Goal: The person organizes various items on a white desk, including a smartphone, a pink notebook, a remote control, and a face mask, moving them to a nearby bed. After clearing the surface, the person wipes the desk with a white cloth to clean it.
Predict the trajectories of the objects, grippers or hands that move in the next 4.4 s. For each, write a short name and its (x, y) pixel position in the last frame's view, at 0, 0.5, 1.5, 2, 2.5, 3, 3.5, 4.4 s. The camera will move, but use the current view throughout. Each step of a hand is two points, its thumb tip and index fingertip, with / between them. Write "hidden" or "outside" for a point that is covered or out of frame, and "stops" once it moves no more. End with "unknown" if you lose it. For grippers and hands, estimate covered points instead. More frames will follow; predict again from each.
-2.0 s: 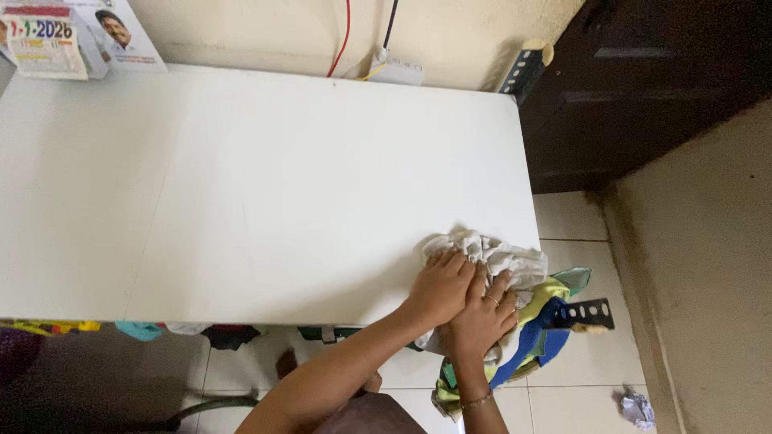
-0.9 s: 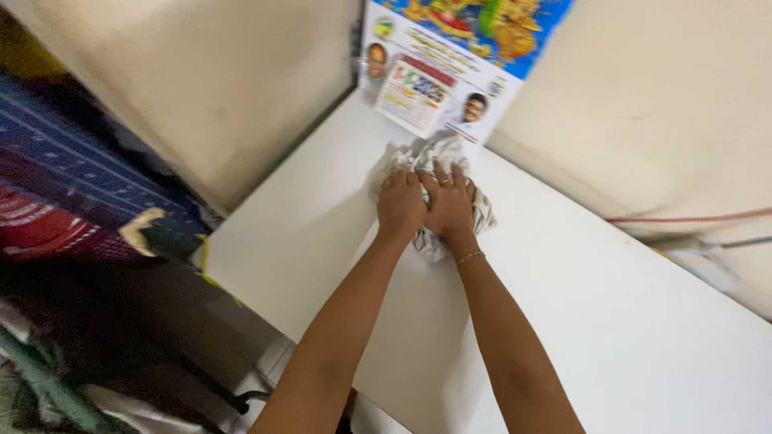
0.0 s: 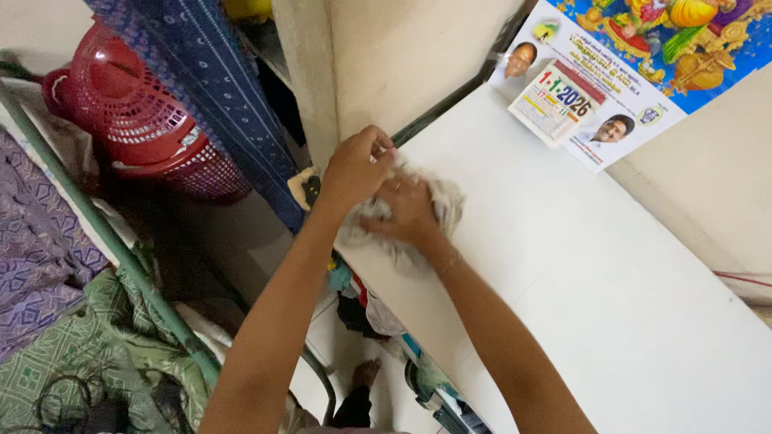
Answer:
white cloth: (408, 215) (484, 293) (642, 392) (546, 355) outside (496, 310) (686, 346) (632, 212)
blue Ganesha wall calendar: (615, 70) (615, 70) (615, 70) (615, 70) (615, 70) (615, 70) (615, 70) outside
left hand: (393, 154)/(385, 147) (419, 172)/(412, 167) (530, 244)/(533, 222) (545, 237)/(550, 213) (538, 246)/(547, 217) (526, 211)/(532, 198) (524, 217)/(529, 205) outside
right hand: (368, 215)/(370, 186) (498, 282)/(512, 257) (647, 362)/(672, 366) (502, 343)/(545, 329) outside/(673, 428) (463, 290)/(498, 272) (641, 278)/(676, 277) (616, 180)/(641, 175)

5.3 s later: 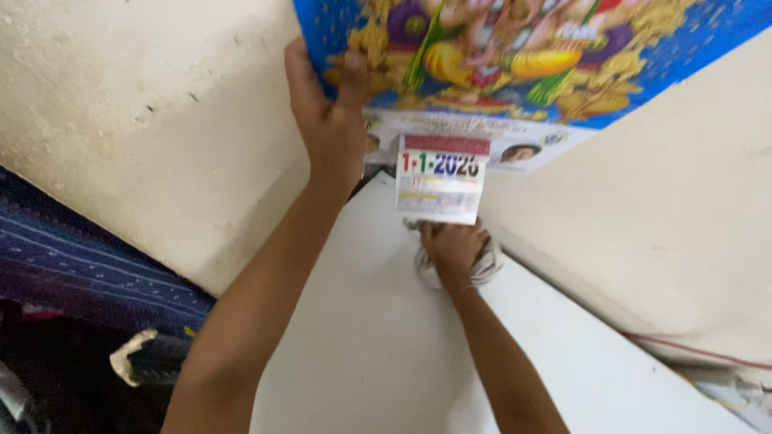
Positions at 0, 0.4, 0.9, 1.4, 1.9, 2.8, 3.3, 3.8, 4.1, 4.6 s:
white cloth: (456, 256) (408, 237) (326, 314) (388, 248) (325, 391) (524, 381) (576, 328) outside outside outside
blue Ganesha wall calendar: (482, 78) outside outside (455, 15) (428, 73) (469, 163) (497, 148) (679, 363) outside hidden
left hand: (352, 61)/(337, 57) (317, 80)/(296, 76) (306, 73)/(286, 68) (307, 80)/(286, 76) (311, 77)/(296, 79) (353, 91)/(337, 89) (357, 97)/(338, 66) (444, 189)/(418, 150) (561, 300)/(536, 258) (745, 432)/(735, 370)
right hand: (425, 226)/(446, 222) (372, 214)/(378, 185) (305, 333)/(302, 299) (352, 239)/(370, 216) (281, 430)/(272, 387) (485, 373)/(507, 341) (547, 312)/(575, 286) outside outside outside

